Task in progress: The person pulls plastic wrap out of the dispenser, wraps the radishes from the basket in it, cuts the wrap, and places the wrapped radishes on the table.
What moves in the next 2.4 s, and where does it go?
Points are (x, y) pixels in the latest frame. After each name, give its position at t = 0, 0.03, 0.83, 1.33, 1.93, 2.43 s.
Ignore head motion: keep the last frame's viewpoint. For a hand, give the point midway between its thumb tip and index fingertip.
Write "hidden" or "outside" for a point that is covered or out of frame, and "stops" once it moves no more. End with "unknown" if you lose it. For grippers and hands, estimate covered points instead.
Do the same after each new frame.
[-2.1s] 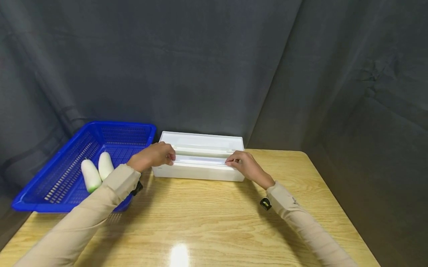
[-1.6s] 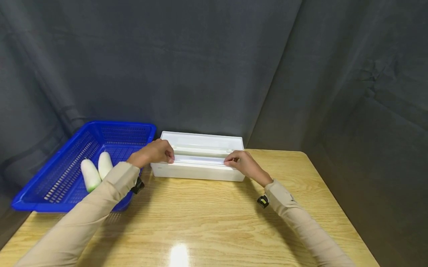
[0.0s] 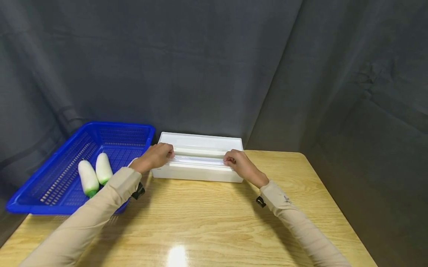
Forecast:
right hand: (226, 164) (226, 164) (228, 162) (229, 160) (230, 159) (232, 157)

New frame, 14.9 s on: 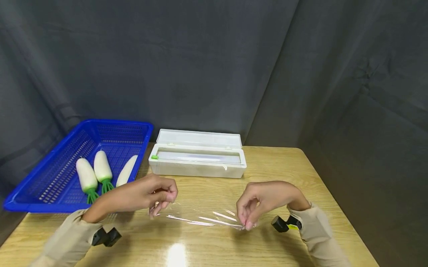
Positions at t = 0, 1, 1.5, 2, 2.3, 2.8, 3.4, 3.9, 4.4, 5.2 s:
clear plastic wrap sheet: (199, 197) (199, 203) (198, 203) stops
left hand: (173, 204) (172, 223) (172, 228) (169, 234) (169, 242) (165, 252) (175, 233) (179, 217) (173, 188) (149, 163)
right hand: (251, 230) (238, 241) (236, 244) (233, 246) (232, 245) (232, 244) (225, 220) (221, 199) (225, 186) (233, 172)

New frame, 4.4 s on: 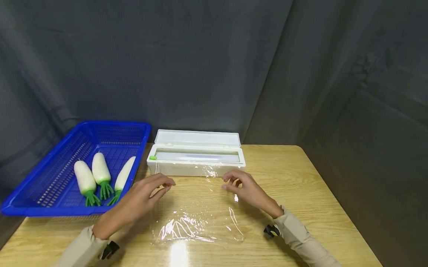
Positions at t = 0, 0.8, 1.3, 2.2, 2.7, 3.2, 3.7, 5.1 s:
left hand: (172, 189) (147, 164) (136, 161) (127, 165) (127, 171) (124, 172) (123, 179) unknown
right hand: (225, 185) (232, 172) (237, 166) (238, 164) stops

